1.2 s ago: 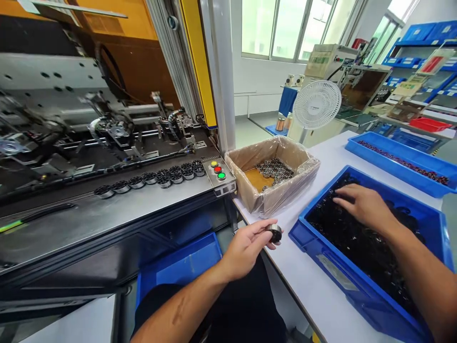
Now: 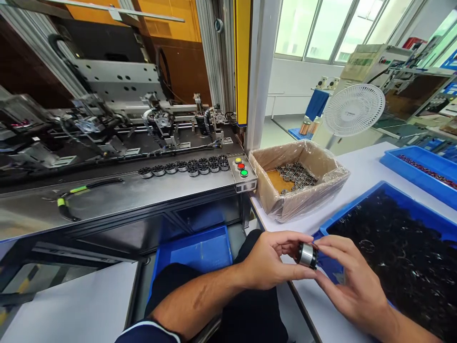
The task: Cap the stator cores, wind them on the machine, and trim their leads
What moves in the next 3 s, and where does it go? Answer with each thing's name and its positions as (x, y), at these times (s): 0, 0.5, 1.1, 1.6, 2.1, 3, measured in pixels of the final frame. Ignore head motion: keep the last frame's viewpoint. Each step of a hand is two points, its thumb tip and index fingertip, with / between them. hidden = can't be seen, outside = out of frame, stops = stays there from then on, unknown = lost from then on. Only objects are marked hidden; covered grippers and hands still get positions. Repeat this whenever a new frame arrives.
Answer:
black plastic end cap: (315, 256) (312, 259) (310, 261) (306, 263) (306, 267) (312, 260)
left hand: (319, 285)/(315, 241) (315, 289)/(314, 247) (315, 289)/(313, 248) (313, 282)/(316, 244) (312, 278)/(320, 250) (313, 272)/(305, 240)
right hand: (318, 263)/(317, 254) (319, 266)/(311, 255) (318, 268)/(311, 255) (317, 270)/(309, 255) (310, 264)/(305, 244) (317, 260)/(304, 246)

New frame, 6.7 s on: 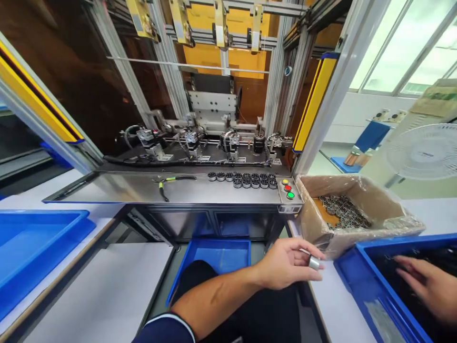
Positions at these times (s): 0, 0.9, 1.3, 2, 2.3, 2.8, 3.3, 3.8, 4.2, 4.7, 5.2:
steel stator core: (314, 263) (331, 278) (326, 276) (323, 273) (328, 279) (319, 268) (321, 275) (326, 277) (329, 281) (324, 280) (324, 282)
black plastic end cap: hidden (340, 283) (334, 281) (330, 278) (333, 285) (314, 269) (314, 273) (319, 274) (321, 279) (318, 277) hidden
left hand: (327, 293)/(321, 258) (349, 311)/(343, 269) (340, 307)/(338, 266) (339, 293)/(336, 260) (337, 289)/(348, 277) (341, 291)/(336, 262) (336, 304)/(335, 270) (342, 311)/(337, 270) (342, 316)/(339, 275) (337, 318)/(335, 271) (343, 317)/(342, 281)
right hand: (391, 268)/(392, 263) (346, 297)/(343, 272) (342, 292)/(337, 271) (339, 287)/(333, 268) (337, 282)/(337, 250) (398, 271)/(404, 272) (419, 267)/(432, 277) (334, 300)/(336, 300) (335, 298)/(343, 303) (342, 294)/(334, 275) (339, 297)/(331, 277)

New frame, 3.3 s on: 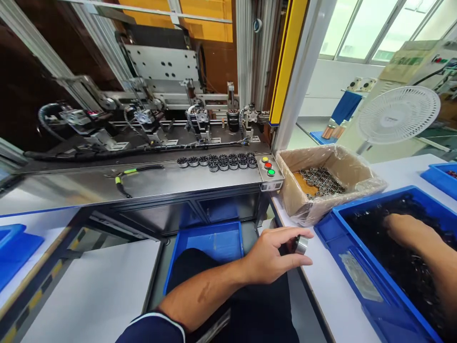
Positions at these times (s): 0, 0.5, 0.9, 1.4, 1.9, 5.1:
left hand: (315, 268)/(314, 238) (320, 273)/(315, 237) (320, 276)/(317, 241) (316, 280)/(313, 239) (320, 279)/(319, 246) (304, 185)/(303, 180)
right hand: (380, 220)/(389, 225) (313, 264)/(315, 265) (314, 261)/(321, 265) (320, 257)/(312, 243) (318, 260)/(310, 245) (360, 244)/(351, 252)

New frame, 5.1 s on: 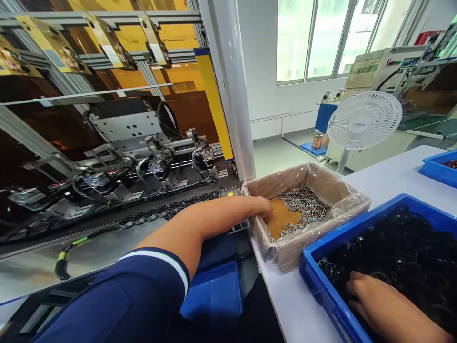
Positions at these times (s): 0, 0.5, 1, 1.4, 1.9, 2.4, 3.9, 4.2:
steel stator core: hidden hidden (217, 298) outside (230, 340) (233, 340) outside outside
black plastic end cap: hidden hidden hidden outside (243, 342) outside outside outside
right hand: (359, 293)/(352, 306) (352, 296)/(362, 309) unknown

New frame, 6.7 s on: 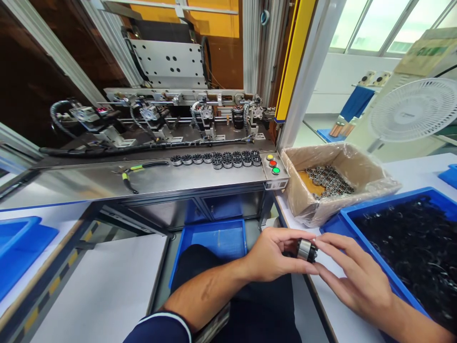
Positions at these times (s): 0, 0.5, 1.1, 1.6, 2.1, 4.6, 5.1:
blue bin of black caps: (411, 255) (411, 255) (411, 255) (411, 255) (452, 266) (399, 242) (399, 242)
left hand: (319, 281)/(319, 240) (319, 282)/(319, 241) (320, 298)/(322, 243) (320, 266)/(326, 237) (324, 270)/(330, 250) (341, 179)/(342, 170) (311, 243)/(311, 214)
right hand: (320, 259)/(314, 244) (320, 260)/(313, 247) (320, 265)/(314, 253) (320, 255)/(320, 230) (351, 225)/(351, 210) unknown

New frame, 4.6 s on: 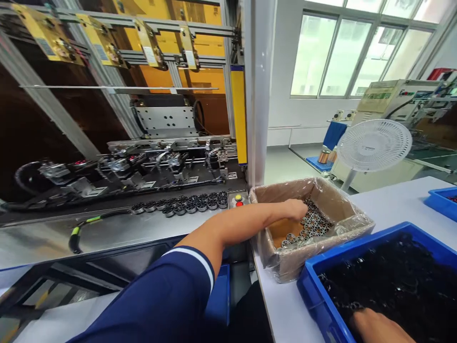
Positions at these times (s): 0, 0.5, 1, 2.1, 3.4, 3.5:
steel stator core: hidden (227, 301) (204, 318) (238, 338) (251, 328) (239, 320)
black plastic end cap: hidden hidden hidden outside (246, 337) (234, 328)
left hand: (310, 221)/(312, 210) (228, 342)/(245, 287) outside/(229, 295) outside/(257, 317) outside/(266, 321) outside/(259, 312)

